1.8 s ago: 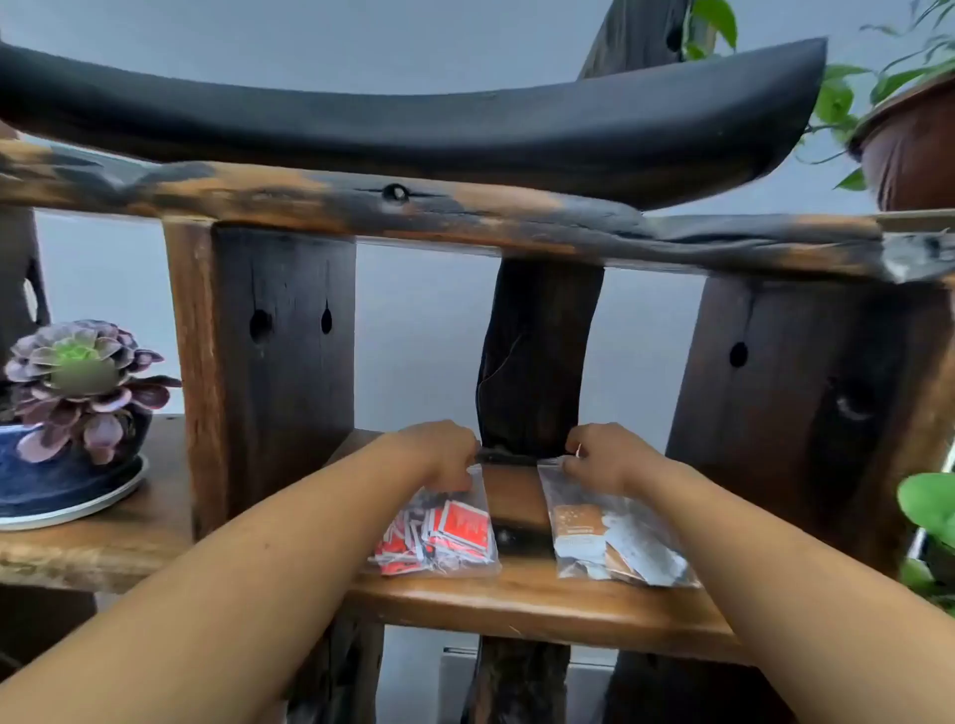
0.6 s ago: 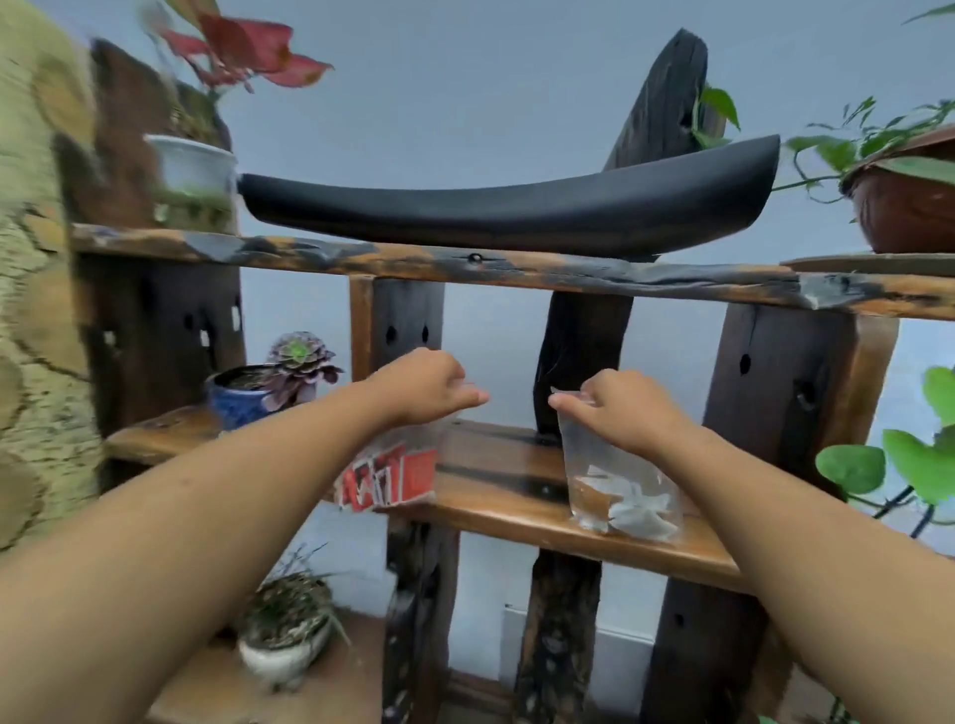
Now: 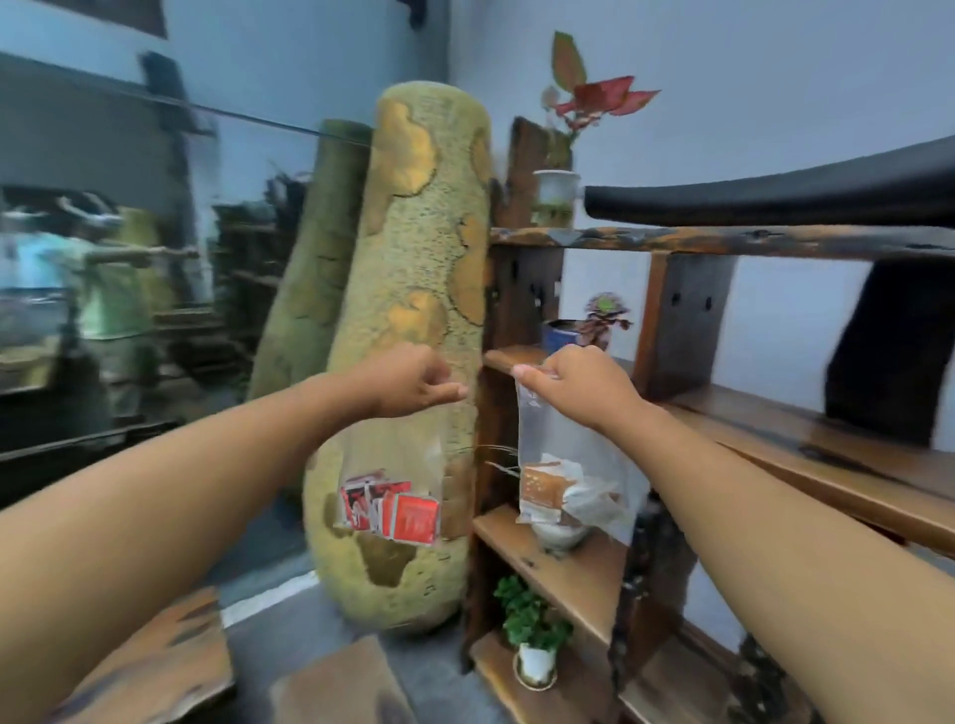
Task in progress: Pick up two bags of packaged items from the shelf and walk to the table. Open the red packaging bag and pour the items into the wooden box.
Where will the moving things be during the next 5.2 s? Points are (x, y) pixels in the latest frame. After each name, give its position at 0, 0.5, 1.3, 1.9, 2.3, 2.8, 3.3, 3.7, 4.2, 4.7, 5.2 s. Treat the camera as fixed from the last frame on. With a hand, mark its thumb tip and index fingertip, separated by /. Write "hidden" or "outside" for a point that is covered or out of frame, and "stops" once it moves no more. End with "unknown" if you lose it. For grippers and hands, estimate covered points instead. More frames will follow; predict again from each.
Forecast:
clear zip bag for red packets: (394, 475) outside hidden hidden outside hidden hidden hidden hidden hidden hidden
clear zip bag for white and brown packets: (575, 466) (200, 478) outside outside outside outside outside outside outside outside outside
bunch of red packets: (389, 511) outside hidden hidden outside outside outside outside outside outside outside
bunch of white and brown packets: (569, 494) (212, 516) outside outside outside outside outside outside outside outside outside
left hand: (468, 392)/(426, 401) (8, 421)/outside unknown
right hand: (513, 366)/(562, 400) (70, 396)/(154, 414) outside unknown

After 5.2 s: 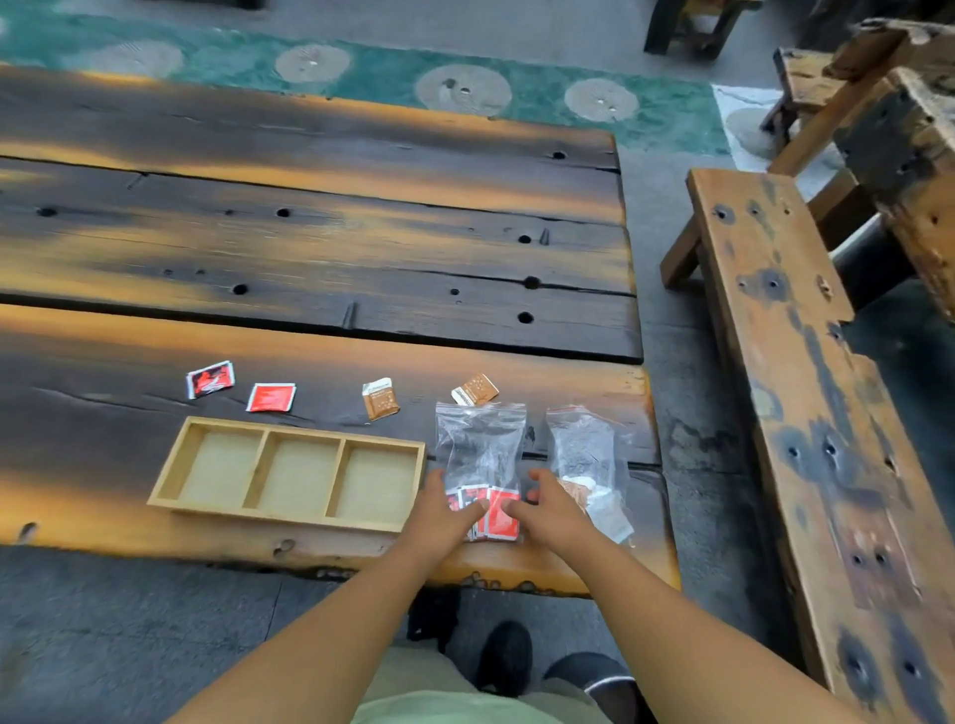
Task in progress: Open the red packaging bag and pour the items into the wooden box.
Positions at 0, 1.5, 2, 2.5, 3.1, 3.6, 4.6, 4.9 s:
clear zip bag for red packets: (480, 466) (344, 482) (216, 452) (197, 431) (171, 464) (162, 492) (154, 499) (158, 504)
bunch of red packets: (486, 512) (347, 539) (185, 498) (179, 465) (154, 482) (129, 505) (119, 511) hidden
left hand: (487, 502)/(454, 469) (352, 524)/(332, 489) (195, 490)/(211, 444) (171, 445)/(202, 411) (178, 416)/(162, 429) (209, 453)/(199, 456) (210, 428)/(192, 453) (201, 436)/(176, 459)
right hand: (500, 501)/(528, 472) (360, 520)/(358, 501) (248, 418)/(256, 419) (228, 398)/(212, 400) (209, 405)/(214, 402) (205, 420)/(201, 452) (193, 459)/(189, 465) (184, 467)/(207, 470)

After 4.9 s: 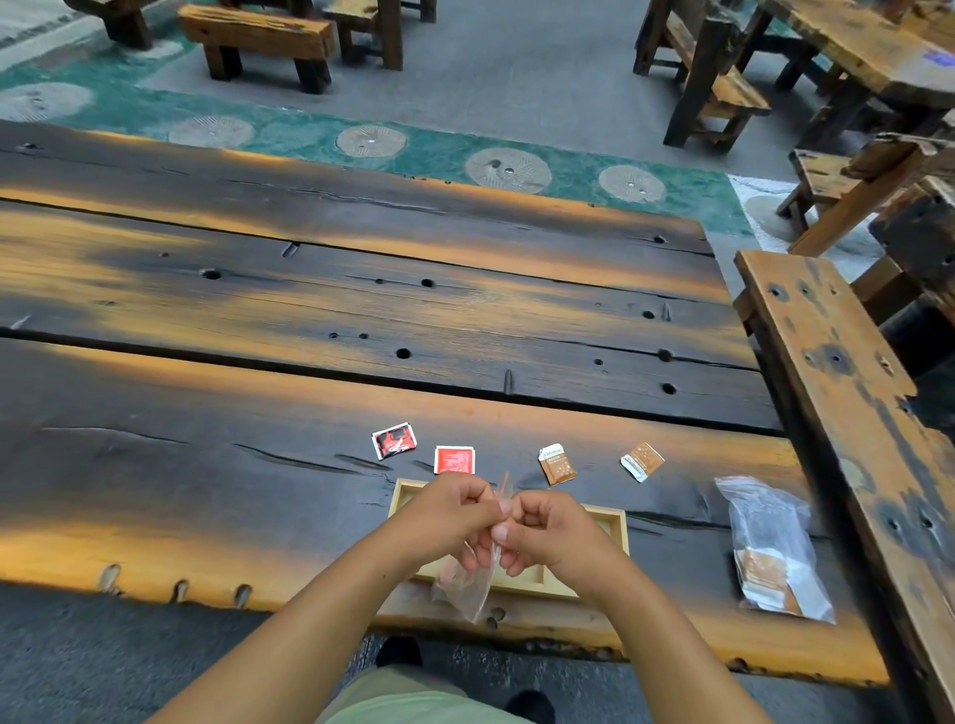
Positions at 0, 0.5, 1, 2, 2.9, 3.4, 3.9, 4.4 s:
clear zip bag for red packets: (475, 570) (477, 562) (480, 557) (485, 546) (490, 498) (463, 403) (449, 393) (437, 448)
bunch of red packets: hidden hidden hidden (481, 533) (508, 523) (455, 443) (448, 468) (446, 513)
left hand: (509, 504)/(494, 526) (479, 510)/(491, 521) (500, 497)/(500, 526) (482, 506)/(475, 528) (438, 498)/(450, 441) (494, 451)/(452, 303) (455, 336)/(468, 298) (436, 361)/(474, 375)
right hand: (492, 534)/(500, 536) (496, 528)/(496, 534) (495, 514)/(500, 526) (522, 518)/(517, 531) (544, 453)/(550, 469) (543, 353)/(555, 365) (546, 271)/(535, 300) (446, 482)/(436, 489)

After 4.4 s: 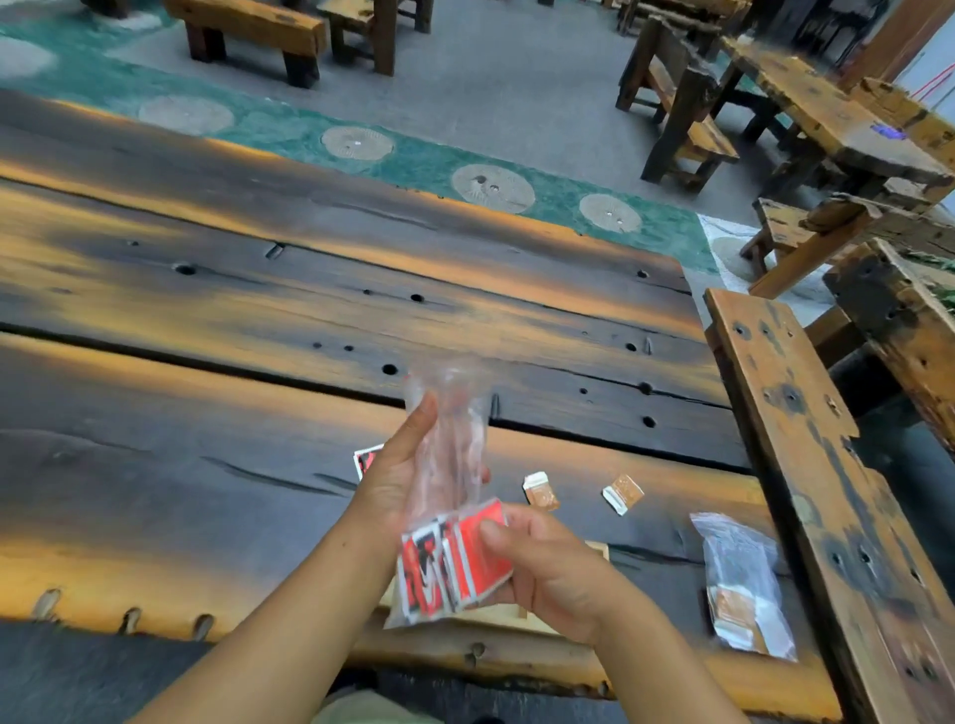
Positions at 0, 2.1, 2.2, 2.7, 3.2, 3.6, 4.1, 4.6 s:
clear zip bag for red packets: (448, 493) (409, 599) (410, 599) (423, 607) (426, 591) (432, 572) (513, 540) (677, 600)
bunch of red packets: (452, 561) (411, 561) (411, 562) (414, 559) (430, 565) stops
left hand: (456, 404)/(486, 415) (415, 533)/(448, 560) (397, 530)/(448, 552) (402, 533)/(452, 549) (395, 517)/(449, 528) (406, 504)/(457, 523) (515, 494)/(515, 474) (621, 550)/(638, 538)
right hand: (460, 532)/(441, 534) (445, 602)/(417, 632) (443, 602)/(416, 633) (460, 611)/(425, 647) (458, 606)/(427, 635) (466, 612)/(436, 633) (541, 576)/(528, 589) (696, 556)/(707, 571)

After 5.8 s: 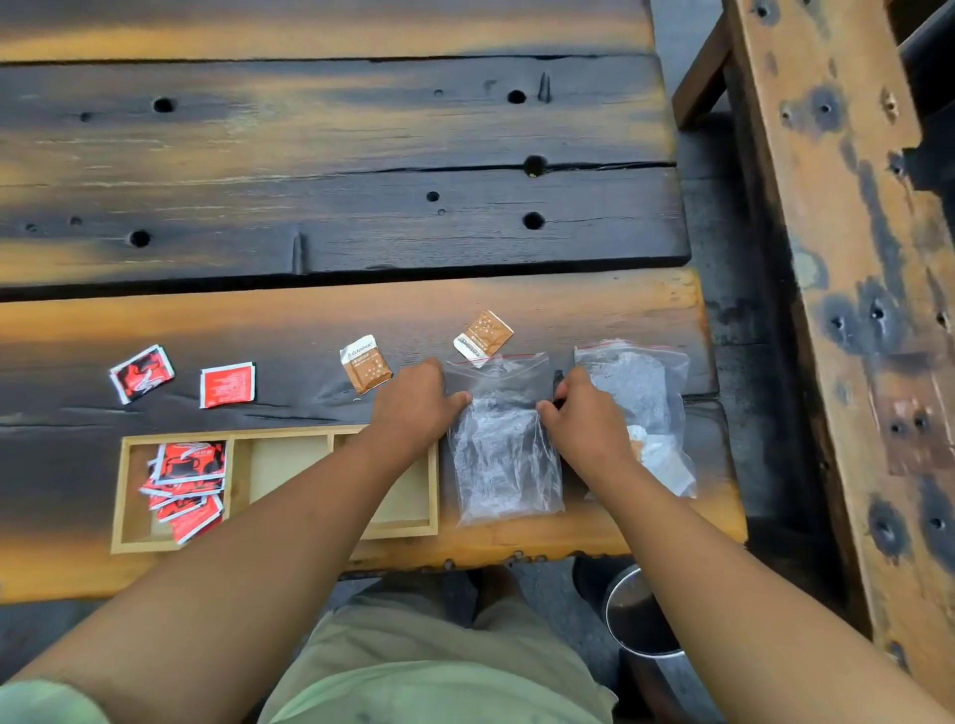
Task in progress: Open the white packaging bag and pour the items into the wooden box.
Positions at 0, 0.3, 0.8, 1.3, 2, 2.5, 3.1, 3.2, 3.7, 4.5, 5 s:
clear zip bag for white and brown packets: (642, 413) (642, 413) (636, 423) (622, 421) (297, 509) (155, 574) (220, 623) (223, 617) (223, 604) (192, 622) (201, 614)
bunch of white and brown packets: (660, 461) (660, 461) (638, 467) (626, 466) (284, 580) (122, 647) (181, 696) (182, 693) (185, 676) (152, 709) (161, 694)
left hand: (469, 389)/(436, 386) (530, 395)/(510, 397) (630, 417)/(587, 409) (603, 410)/(593, 417) (196, 401)/(184, 356) (75, 535)/(75, 561) (230, 611)/(227, 570) (220, 616)/(226, 562) (200, 517)/(227, 534) (195, 535)/(189, 565) (165, 552)/(132, 595)
right hand: (542, 399)/(560, 397) (604, 399)/(613, 390) (668, 424)/(687, 421) (649, 417)/(659, 431) (330, 485)/(320, 491) (225, 549)/(197, 526) (214, 526)/(235, 559) (247, 541)/(234, 561) (222, 555)/(219, 585) (198, 561)/(157, 614) (254, 548)/(200, 618)

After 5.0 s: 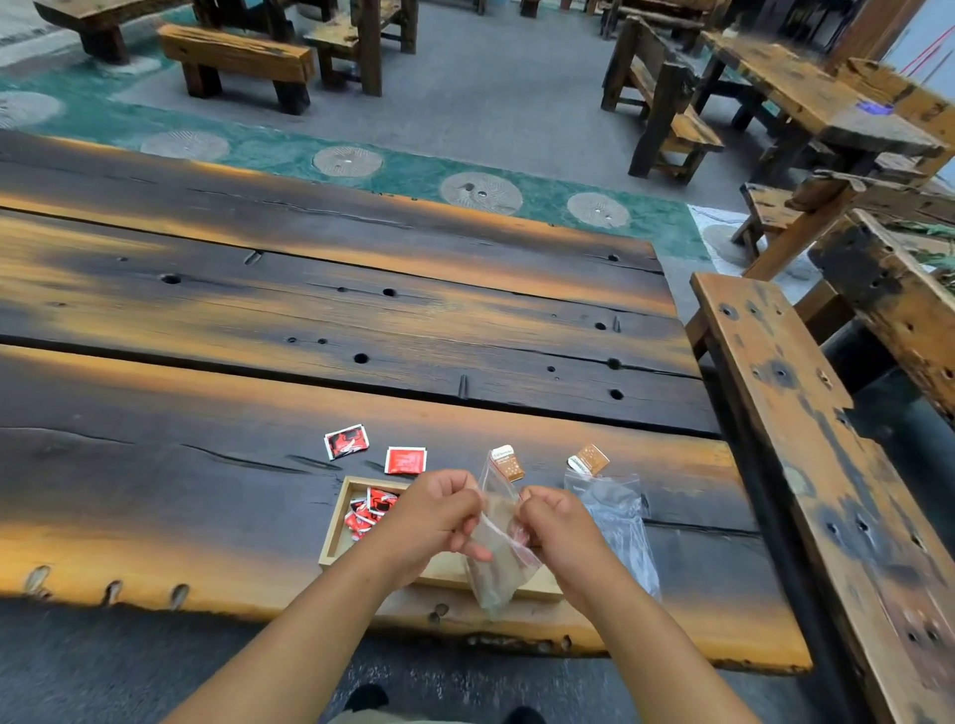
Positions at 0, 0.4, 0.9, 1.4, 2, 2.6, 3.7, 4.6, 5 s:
clear zip bag for white and brown packets: (500, 545) (500, 543) (555, 491) (577, 392) (532, 453) (534, 549) (532, 572) (539, 584) (539, 576)
bunch of white and brown packets: (497, 575) (498, 555) (570, 518) (545, 473) (542, 521) (532, 597) (532, 585) (530, 531) (530, 531)
left hand: (483, 502)/(479, 513) (449, 496)/(432, 505) (497, 518)/(493, 450) (618, 443)/(554, 295) (544, 373)/(568, 380) (523, 493)/(549, 516) (517, 511)/(544, 545) (505, 521)/(547, 556) (504, 511)/(548, 548)
right hand: (522, 517)/(524, 530) (569, 508)/(580, 522) (606, 460)/(613, 486) (659, 354)/(680, 393) (589, 444)/(559, 450) (553, 580)/(535, 586) (556, 600)/(540, 605) (567, 607)/(540, 610) (563, 601)/(536, 602)

